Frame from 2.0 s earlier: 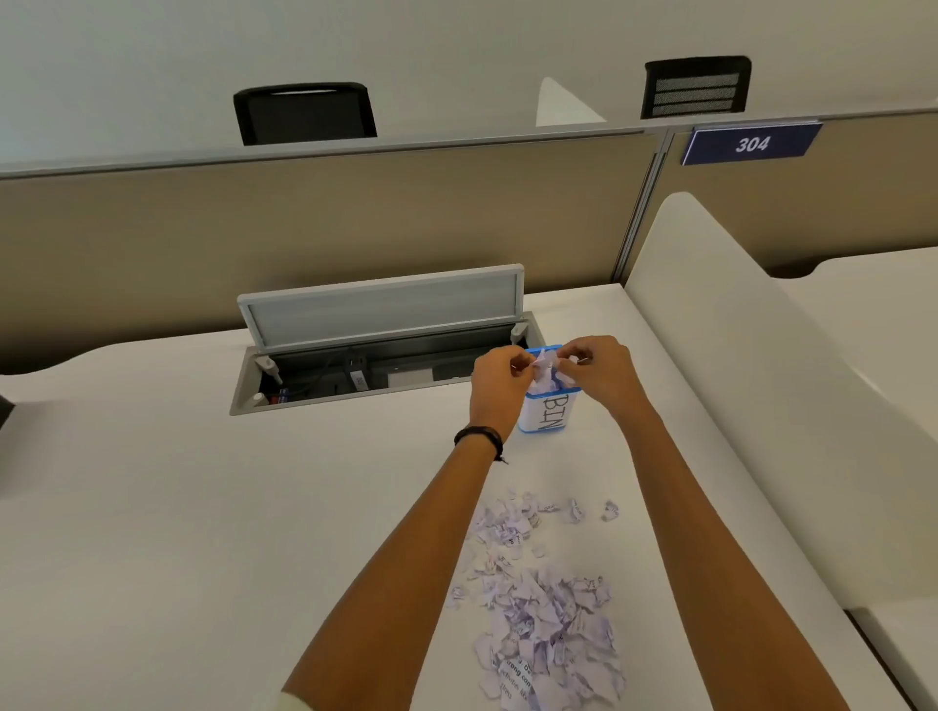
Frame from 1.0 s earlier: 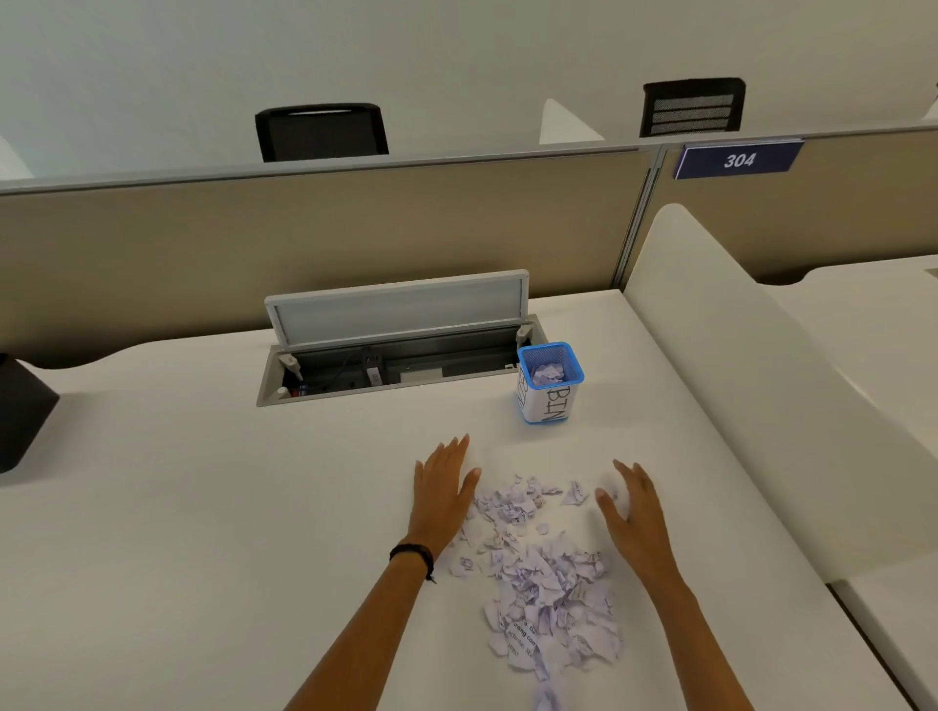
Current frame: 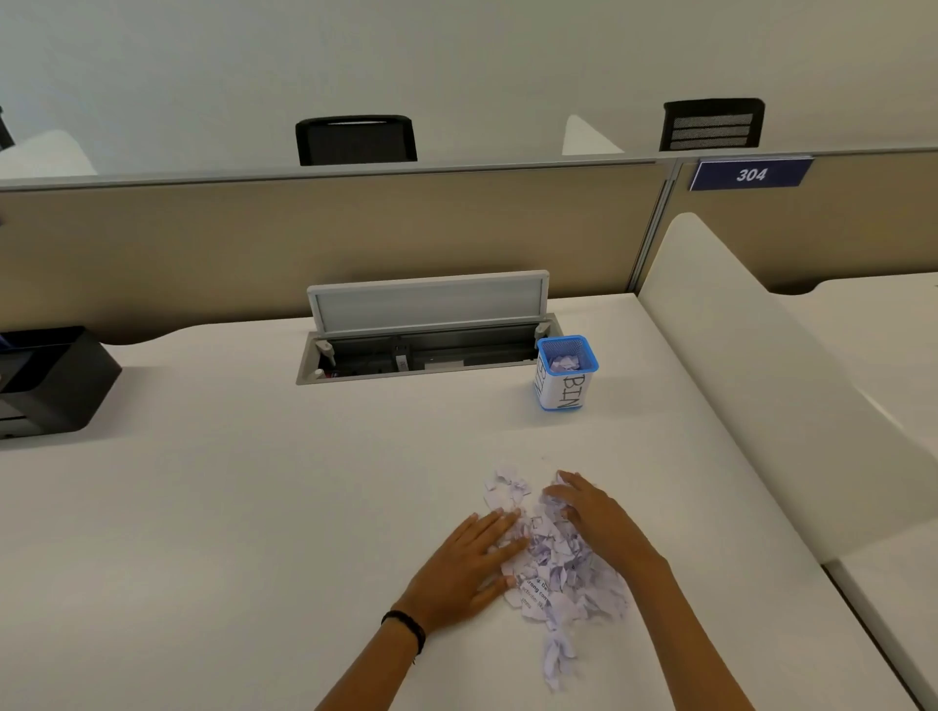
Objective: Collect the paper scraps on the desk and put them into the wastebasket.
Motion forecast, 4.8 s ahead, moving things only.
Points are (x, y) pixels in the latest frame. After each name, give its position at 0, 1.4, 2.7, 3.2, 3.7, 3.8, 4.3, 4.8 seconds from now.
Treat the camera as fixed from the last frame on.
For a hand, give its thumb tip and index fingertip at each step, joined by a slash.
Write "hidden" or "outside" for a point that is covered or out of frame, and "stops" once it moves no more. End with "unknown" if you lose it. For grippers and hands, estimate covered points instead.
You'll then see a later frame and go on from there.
pile of paper scraps: (557, 569) (566, 581) (566, 581) (566, 581) (591, 575) (594, 577) (581, 583) (569, 588)
left hand: (516, 572)/(530, 527) (546, 362)/(546, 360) (429, 446)/(428, 432) (401, 495)/(395, 464) (417, 527)/(410, 490) (424, 535)/(418, 498) (540, 590)/(532, 532) (523, 561)/(528, 549)
right hand: (569, 508)/(544, 489) (581, 365)/(582, 364) (511, 410)/(508, 394) (473, 460)/(480, 434) (460, 553)/(449, 515) (485, 542)/(467, 512) (586, 528)/(575, 508) (576, 533)/(562, 507)

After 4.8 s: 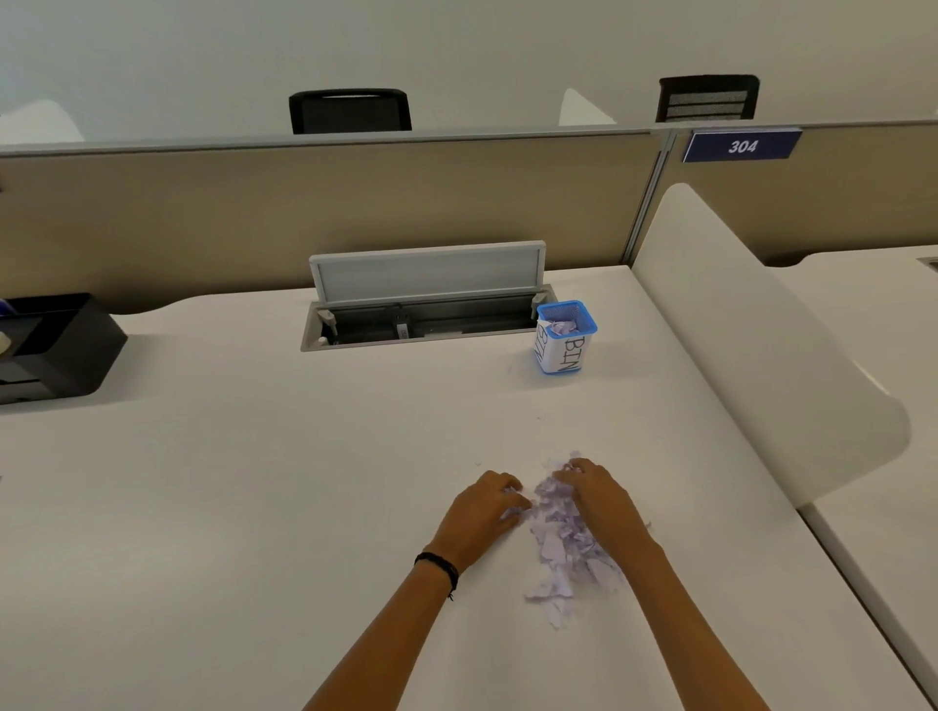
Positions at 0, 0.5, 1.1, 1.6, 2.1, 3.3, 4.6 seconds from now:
pile of paper scraps: (564, 540) (582, 557) (582, 557) (582, 557) (582, 557) (582, 557) (576, 546)
bunch of paper scraps: hidden (547, 446) (580, 310) (560, 311) (568, 320) stops
left hand: (523, 507)/(527, 497) (487, 440)/(496, 441) (531, 316)/(526, 318) (561, 304)/(554, 293) (562, 293)/(565, 285) (500, 410)/(502, 390) (547, 576)/(566, 540)
right hand: (572, 484)/(558, 461) (560, 445)/(551, 446) (573, 303)/(576, 303) (566, 303)/(568, 299) (617, 322)/(609, 314) (525, 404)/(524, 387) (604, 564)/(605, 521)

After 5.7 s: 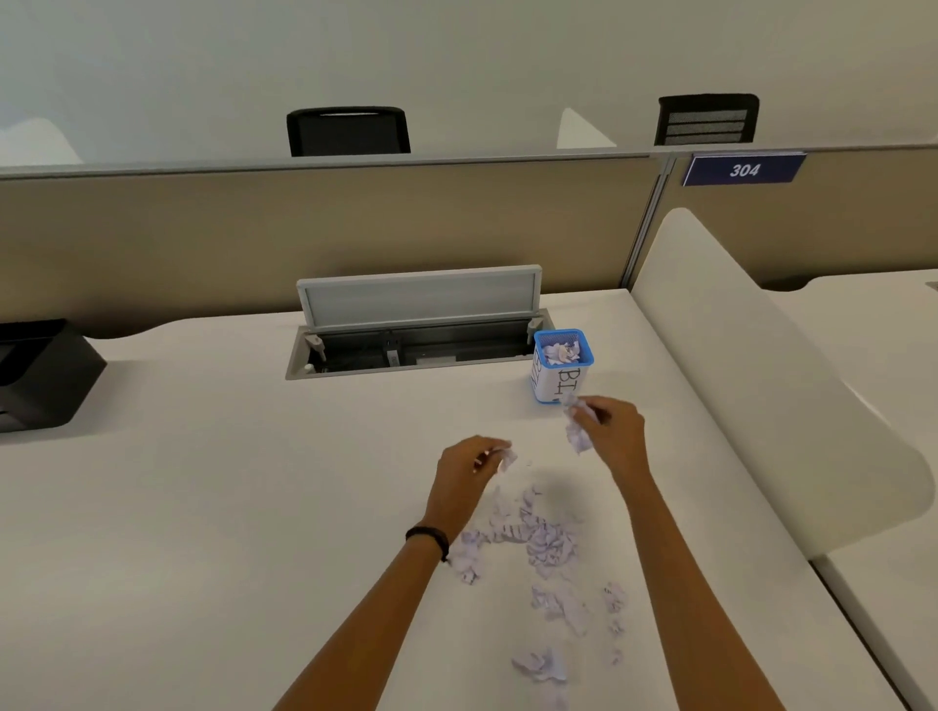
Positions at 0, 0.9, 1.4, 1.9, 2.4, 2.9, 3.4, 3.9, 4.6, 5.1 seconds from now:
bunch of paper scraps: (577, 425) (560, 343) (561, 350) (562, 351) (562, 351) (562, 351) (562, 351) hidden hidden hidden
small bunch of paper scraps: hidden hidden hidden (467, 559) (467, 559) (467, 559) (464, 550) (477, 556) (557, 439) (562, 346)
left hand: (499, 450)/(507, 445) (548, 332)/(545, 326) (416, 458)/(419, 439) (405, 476)/(402, 450) (399, 494)/(399, 471) (397, 507)/(397, 483) (395, 531)/(395, 503) (390, 552)/(392, 510) (392, 538)/(389, 498) (388, 507)/(383, 473)
right hand: (570, 406)/(568, 410) (570, 337)/(564, 329) (533, 354)/(549, 350) (628, 377)/(625, 362) (564, 432)/(585, 407) (518, 442)/(532, 423) (439, 565)/(448, 517) (470, 590)/(458, 555) (549, 448)/(546, 443) (549, 338)/(560, 339)

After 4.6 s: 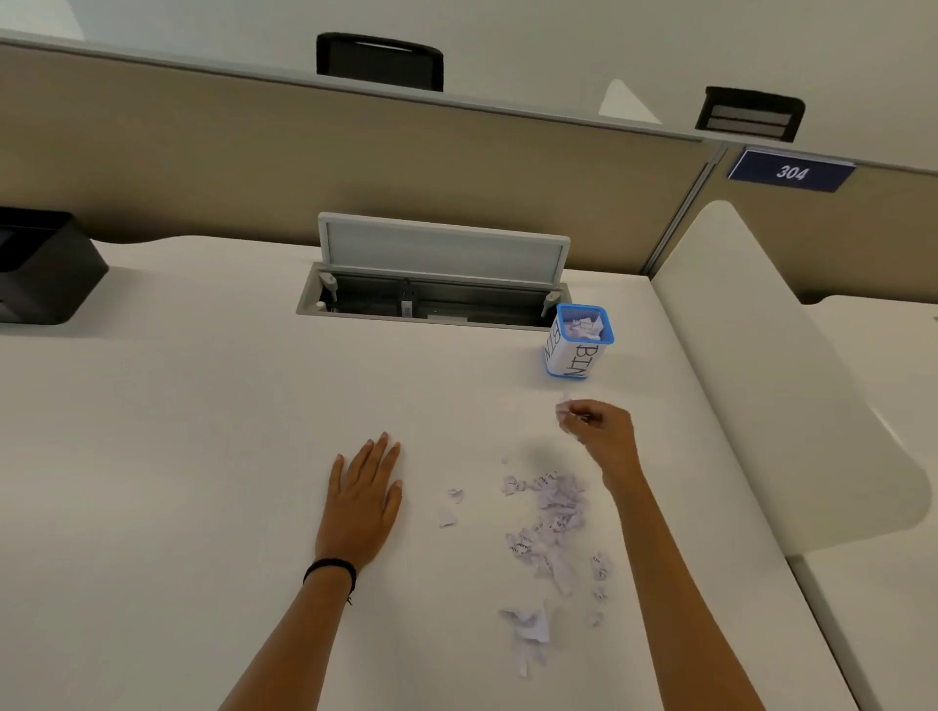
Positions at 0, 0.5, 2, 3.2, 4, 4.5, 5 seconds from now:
pile of paper scraps: (551, 525) (551, 525) (540, 551) stops
small bunch of paper scraps: (566, 412) (581, 322) hidden hidden hidden hidden hidden
small bunch of paper scraps: hidden hidden (554, 527) (572, 321) (583, 324) hidden hidden
left hand: (394, 483)/(393, 445) (393, 453)/(390, 420) stops
right hand: (560, 418)/(558, 413) (572, 311)/(582, 315) (566, 524)/(550, 502) (574, 313)/(580, 310) (571, 397)/(572, 386) (552, 421)/(552, 403) (581, 535)/(564, 513)

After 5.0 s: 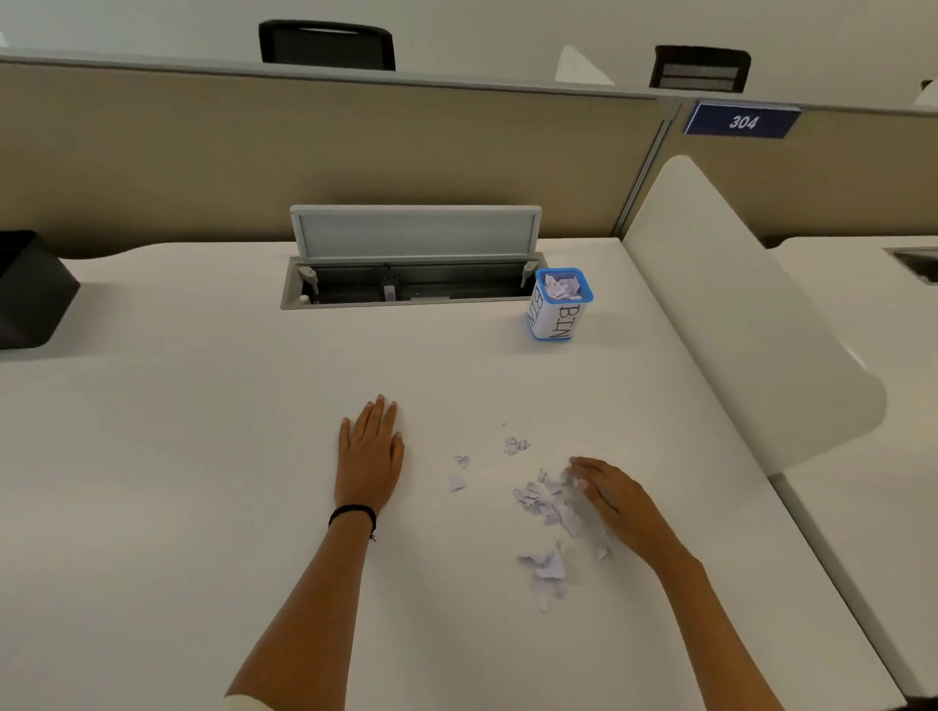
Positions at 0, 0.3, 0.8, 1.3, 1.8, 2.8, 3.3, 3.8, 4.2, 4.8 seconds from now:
pile of paper scraps: (551, 501) (562, 507) (538, 518) (527, 466) (516, 452) (532, 403) (577, 273) (555, 283) hidden hidden
small bunch of paper scraps: hidden hidden hidden hidden hidden (500, 456) (500, 456) (500, 456) (500, 456) (464, 461)
left hand: (394, 434)/(390, 404) (393, 450)/(393, 416) (392, 472)/(392, 437) (388, 486)/(388, 449) (393, 480)/(386, 442) (395, 442)/(381, 406) stops
right hand: (584, 481)/(566, 465) (614, 527)/(629, 480) (510, 544)/(558, 473) (511, 480)/(539, 423) (530, 457)/(521, 453) (523, 406)/(523, 413) (572, 275)/(576, 275) (549, 288)/(558, 292) (526, 349)/(529, 321) (440, 484)/(450, 437)

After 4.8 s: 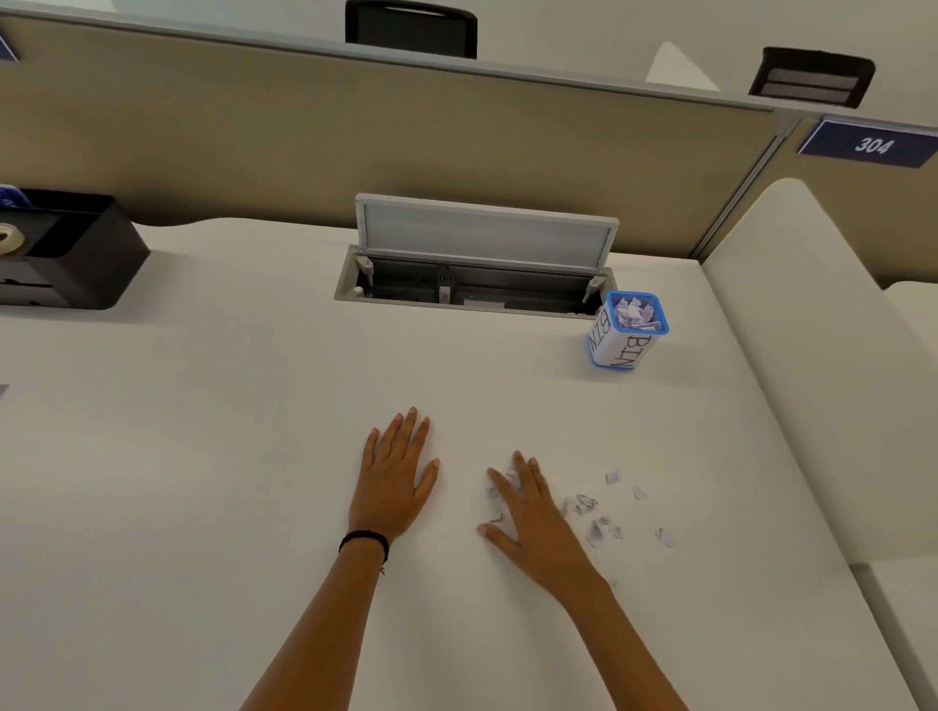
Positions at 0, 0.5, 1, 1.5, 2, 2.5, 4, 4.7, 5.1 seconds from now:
small bunch of paper scraps: (503, 491) (493, 511) (647, 335) (663, 289) (635, 311) hidden hidden hidden hidden
small bunch of paper scraps: (592, 516) (592, 516) (592, 516) (592, 516) (592, 516) (592, 516) (570, 506) (663, 296) (630, 309)
right hand: (476, 515)/(491, 462) (508, 557)/(492, 526) (629, 333)/(631, 330) (649, 279)/(656, 286) (652, 415)/(652, 391) (570, 558)/(631, 492) (573, 539)/(565, 510) (656, 288)/(656, 284) (618, 304)/(624, 320)

